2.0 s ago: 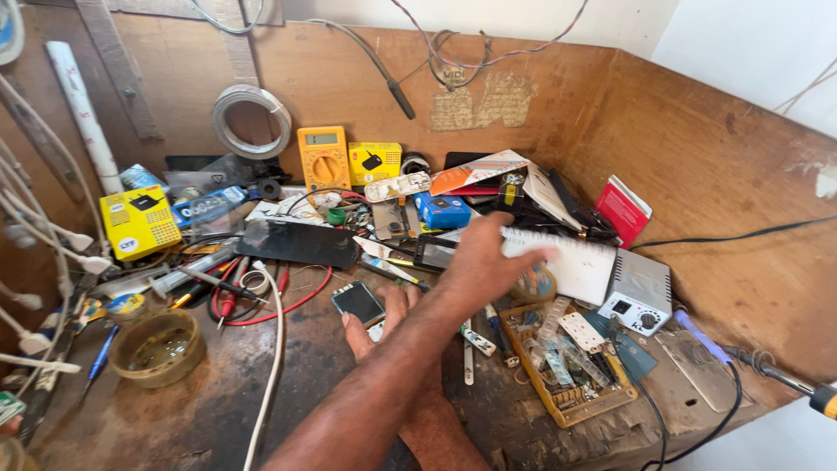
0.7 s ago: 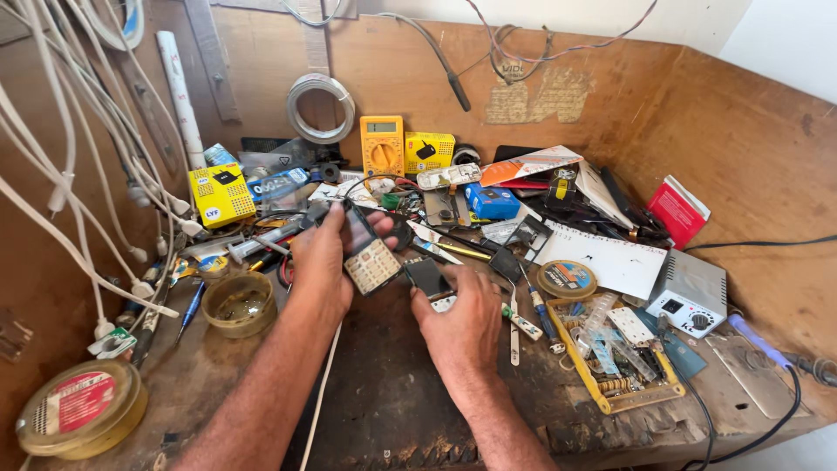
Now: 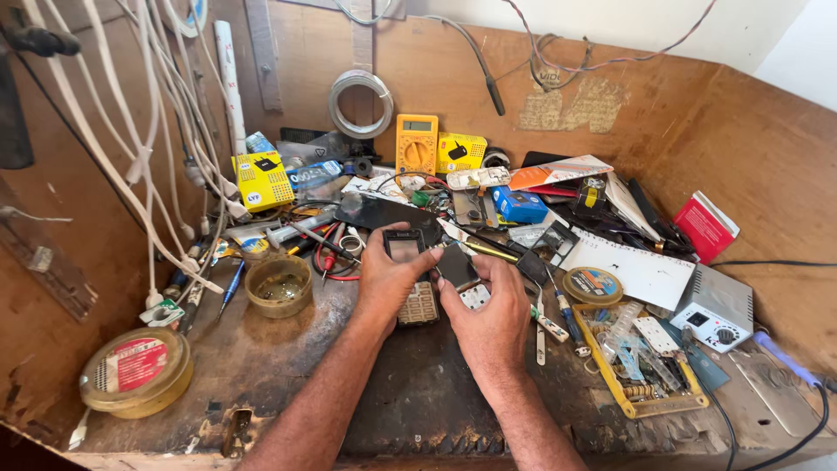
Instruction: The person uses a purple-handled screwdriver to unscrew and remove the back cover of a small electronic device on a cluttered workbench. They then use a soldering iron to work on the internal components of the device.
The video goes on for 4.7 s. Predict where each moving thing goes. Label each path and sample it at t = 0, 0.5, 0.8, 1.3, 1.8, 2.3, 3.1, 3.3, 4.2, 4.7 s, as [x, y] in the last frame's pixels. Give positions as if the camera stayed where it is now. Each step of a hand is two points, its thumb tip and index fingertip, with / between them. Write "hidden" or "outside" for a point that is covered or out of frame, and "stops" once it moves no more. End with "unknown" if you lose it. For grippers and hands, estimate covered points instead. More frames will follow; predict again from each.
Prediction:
phone front casing with keypad: [411, 277] [404, 276] [402, 279] [428, 284] [410, 275] [413, 283] stops
left hand: [439, 253]/[408, 225] [432, 252]/[403, 225] [414, 238]/[385, 224] [415, 249]/[387, 217] [384, 245]/[376, 217] [387, 246]/[379, 218] [435, 248]/[429, 227] [435, 248]/[429, 227] [372, 241]/[356, 224] [384, 272]/[369, 239]
right hand: [443, 282]/[476, 262] [436, 284]/[464, 258] [445, 283]/[474, 257] [449, 293]/[476, 266] [455, 288]/[483, 268] [446, 294]/[480, 271] [454, 281]/[488, 250] stops

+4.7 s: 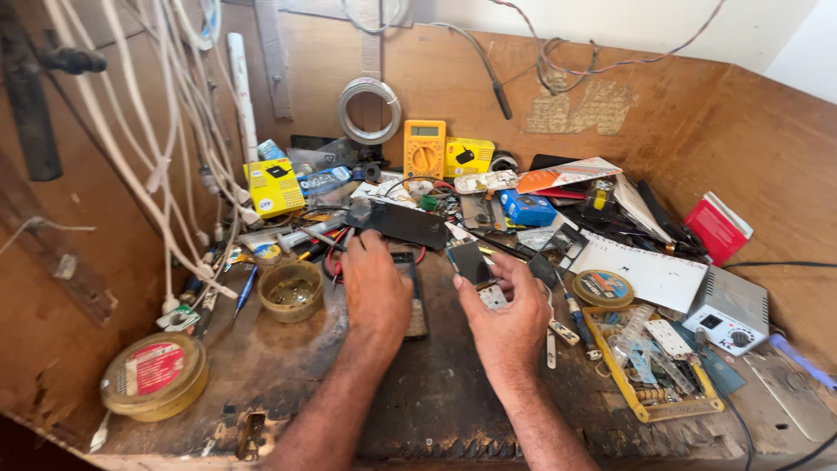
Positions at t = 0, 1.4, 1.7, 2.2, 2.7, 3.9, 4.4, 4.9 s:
phone circuit board with screen: [477, 275] [419, 303] [419, 303] [419, 303] [419, 303] [419, 303] [451, 294] [444, 284]
purple-handled soldering iron: [799, 360] [799, 360] [817, 362] outside [672, 253] [531, 235] [541, 284] [537, 302]
left hand: [391, 273]/[377, 241] [507, 274]/[495, 234] [744, 357]/[753, 260] [781, 353]/[760, 267] [658, 250]/[663, 274] [492, 283]/[479, 264] [455, 309]/[444, 278] [440, 303]/[437, 263]
right hand: [462, 282]/[496, 258] [615, 278]/[634, 269] [791, 334]/[834, 338] outside [694, 310]/[708, 298] [560, 255]/[547, 234] [537, 277]/[529, 265] [512, 294]/[510, 287]

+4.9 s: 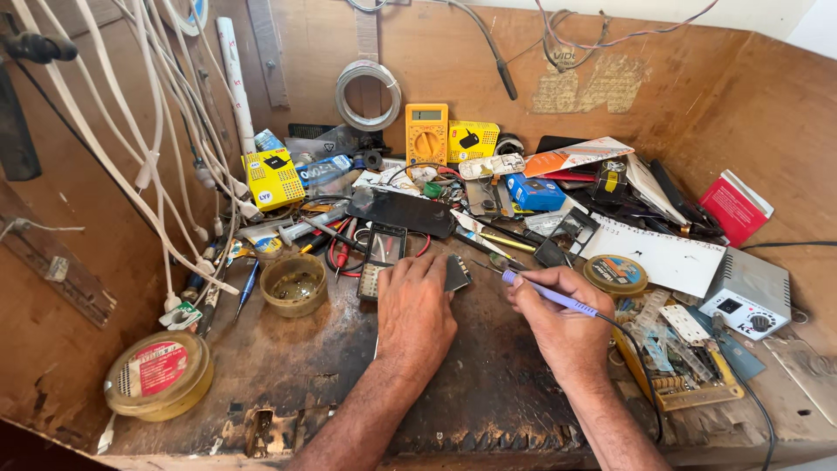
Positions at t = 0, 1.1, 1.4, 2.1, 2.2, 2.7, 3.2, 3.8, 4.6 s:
phone circuit board with screen: [449, 276] [448, 275] [448, 276] [448, 277] [447, 276] [450, 274] [418, 284] stops
purple-handled soldering iron: [547, 293] [538, 302] [538, 303] [537, 302] [537, 302] [562, 288] [583, 277] [608, 284] [599, 281]
left hand: [446, 296]/[441, 256] [437, 299]/[440, 256] [436, 298]/[438, 256] [435, 302]/[438, 258] [435, 300]/[437, 257] [446, 296]/[440, 256] [722, 319]/[721, 316] [772, 335]/[773, 329] [761, 349]/[764, 335]
right hand: [520, 284]/[518, 277] [510, 291]/[515, 292] [509, 292]/[514, 293] [509, 292]/[513, 293] [509, 292]/[513, 292] [539, 269]/[544, 265] [545, 252]/[549, 240] [550, 259]/[554, 248] [549, 261]/[553, 248]

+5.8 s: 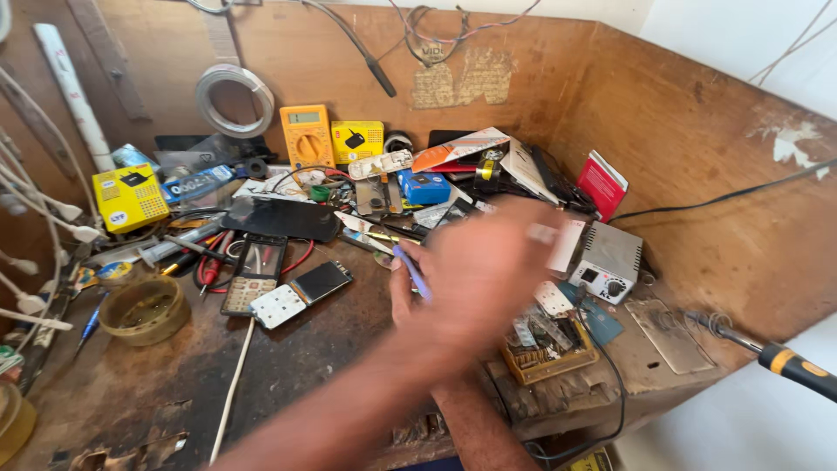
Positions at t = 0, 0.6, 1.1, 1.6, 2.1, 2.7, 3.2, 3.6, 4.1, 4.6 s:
phone circuit board with screen: [302, 293] [320, 278] [332, 280] [328, 279] [328, 280] [325, 279] [324, 279] [323, 281] [285, 291] [294, 288]
purple-handled soldering iron: [412, 271] [412, 283] [408, 288] [399, 294] [391, 297] [383, 301] [382, 298] [384, 298] [515, 283] [693, 330]
left hand: [553, 239]/[544, 232] [321, 287]/[299, 243] [327, 300]/[308, 266] [318, 302]/[311, 258] [316, 304]/[313, 262] [316, 300]/[313, 263] [317, 300]/[314, 264] [317, 301]/[314, 264] [357, 288]/[330, 233] [628, 318]/[618, 227]
right hand: [401, 257]/[411, 240] [390, 269]/[394, 253] [381, 276]/[382, 270] [369, 286]/[372, 278] [364, 286]/[365, 277] [358, 290]/[360, 278] [359, 287]/[362, 275] [362, 285]/[365, 274] [490, 254]/[495, 245] [672, 302]/[677, 304]

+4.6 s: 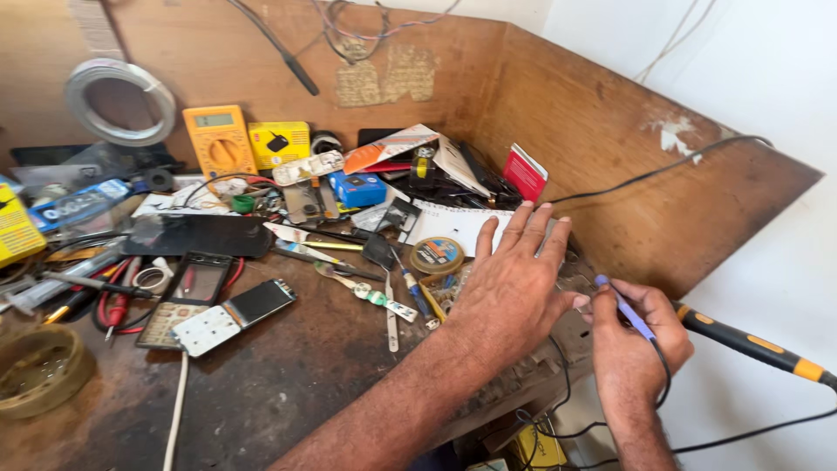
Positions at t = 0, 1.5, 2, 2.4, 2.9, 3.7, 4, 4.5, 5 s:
phone circuit board with screen: [234, 317] [244, 306] [234, 300] [228, 300] stops
purple-handled soldering iron: [626, 309] [580, 286] stops
dark-handled screwdriver: [415, 290] [402, 279] [341, 269] [310, 300] [310, 302] [316, 297] [326, 285] [316, 299] [320, 304]
left hand: [572, 304]/[555, 221] [274, 324]/[241, 280] [245, 321]/[237, 271] [235, 320]/[231, 271] stops
right hand: [604, 284]/[608, 285] [402, 291]/[418, 285] [340, 284]/[340, 265] [304, 309]/[304, 291] [307, 311]/[304, 293] [322, 291]/[325, 303] [318, 293]/[329, 282] [310, 308]/[309, 288] [311, 317]/[309, 292]

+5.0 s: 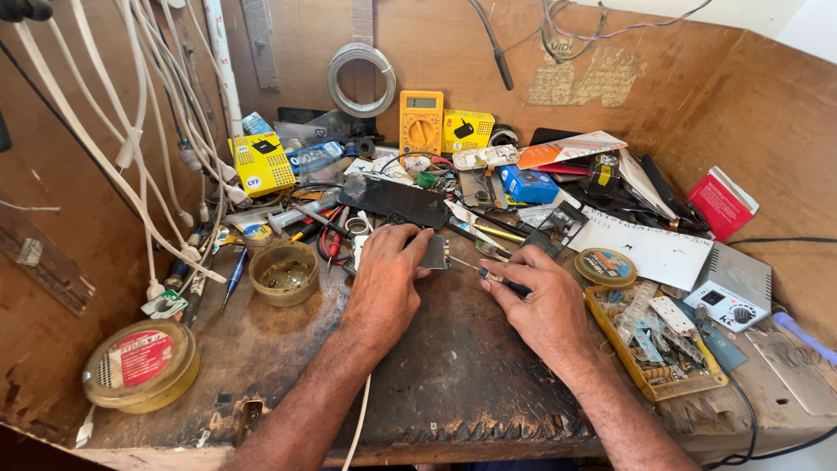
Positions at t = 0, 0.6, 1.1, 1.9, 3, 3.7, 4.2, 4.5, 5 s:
phone circuit board with screen: [429, 254] [429, 255] [431, 255] [431, 255] [429, 252] [463, 263] [470, 262] [454, 268] [454, 268]
purple-handled soldering iron: [802, 336] [802, 336] [802, 336] [802, 336] [802, 336] [802, 336] [802, 336] [819, 336] outside
dark-handled screwdriver: [498, 279] [498, 276] [498, 272] [501, 270] [524, 273] [559, 268] [586, 266] stops
left hand: [422, 273]/[428, 229] [423, 273]/[429, 229] [424, 274]/[430, 230] [426, 274]/[432, 230] [423, 271]/[428, 228] [461, 284]/[457, 244] [466, 284]/[454, 240] [558, 299]/[538, 239] [636, 323]/[611, 262]
right hand: [484, 289]/[485, 266] [484, 284]/[485, 258] [484, 280]/[487, 258] [495, 269]/[499, 267] [505, 268]/[517, 261] [539, 264]/[559, 254] [639, 264]/[660, 263] [815, 335]/outside outside

